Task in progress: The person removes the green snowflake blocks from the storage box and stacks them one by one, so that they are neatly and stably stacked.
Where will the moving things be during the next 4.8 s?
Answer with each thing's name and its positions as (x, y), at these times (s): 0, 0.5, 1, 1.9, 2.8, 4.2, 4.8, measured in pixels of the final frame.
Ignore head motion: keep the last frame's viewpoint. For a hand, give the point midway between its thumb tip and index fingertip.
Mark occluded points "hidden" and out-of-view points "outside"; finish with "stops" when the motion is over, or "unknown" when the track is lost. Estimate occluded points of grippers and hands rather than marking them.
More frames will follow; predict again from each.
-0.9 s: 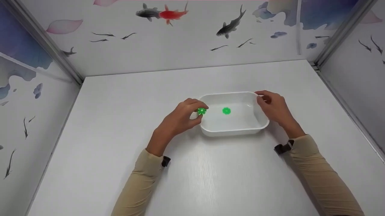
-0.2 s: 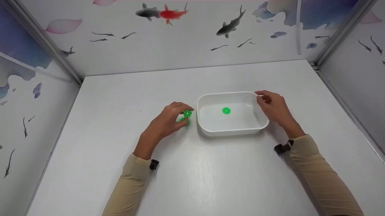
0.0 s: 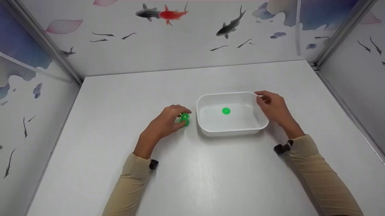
left hand: (191, 119) (190, 122) (189, 124) (190, 123) (206, 112) (232, 114) (231, 113)

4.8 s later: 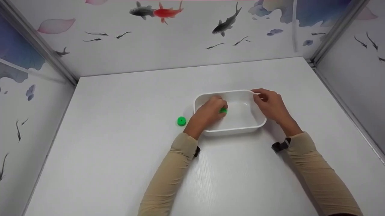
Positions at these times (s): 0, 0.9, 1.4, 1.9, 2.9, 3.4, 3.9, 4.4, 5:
green snowflake block: (223, 110) (222, 111) (222, 111) (219, 111) (196, 111) (183, 113) (181, 118) stops
left hand: (228, 112) (227, 113) (228, 111) (225, 112) (202, 113) (191, 115) (188, 120) stops

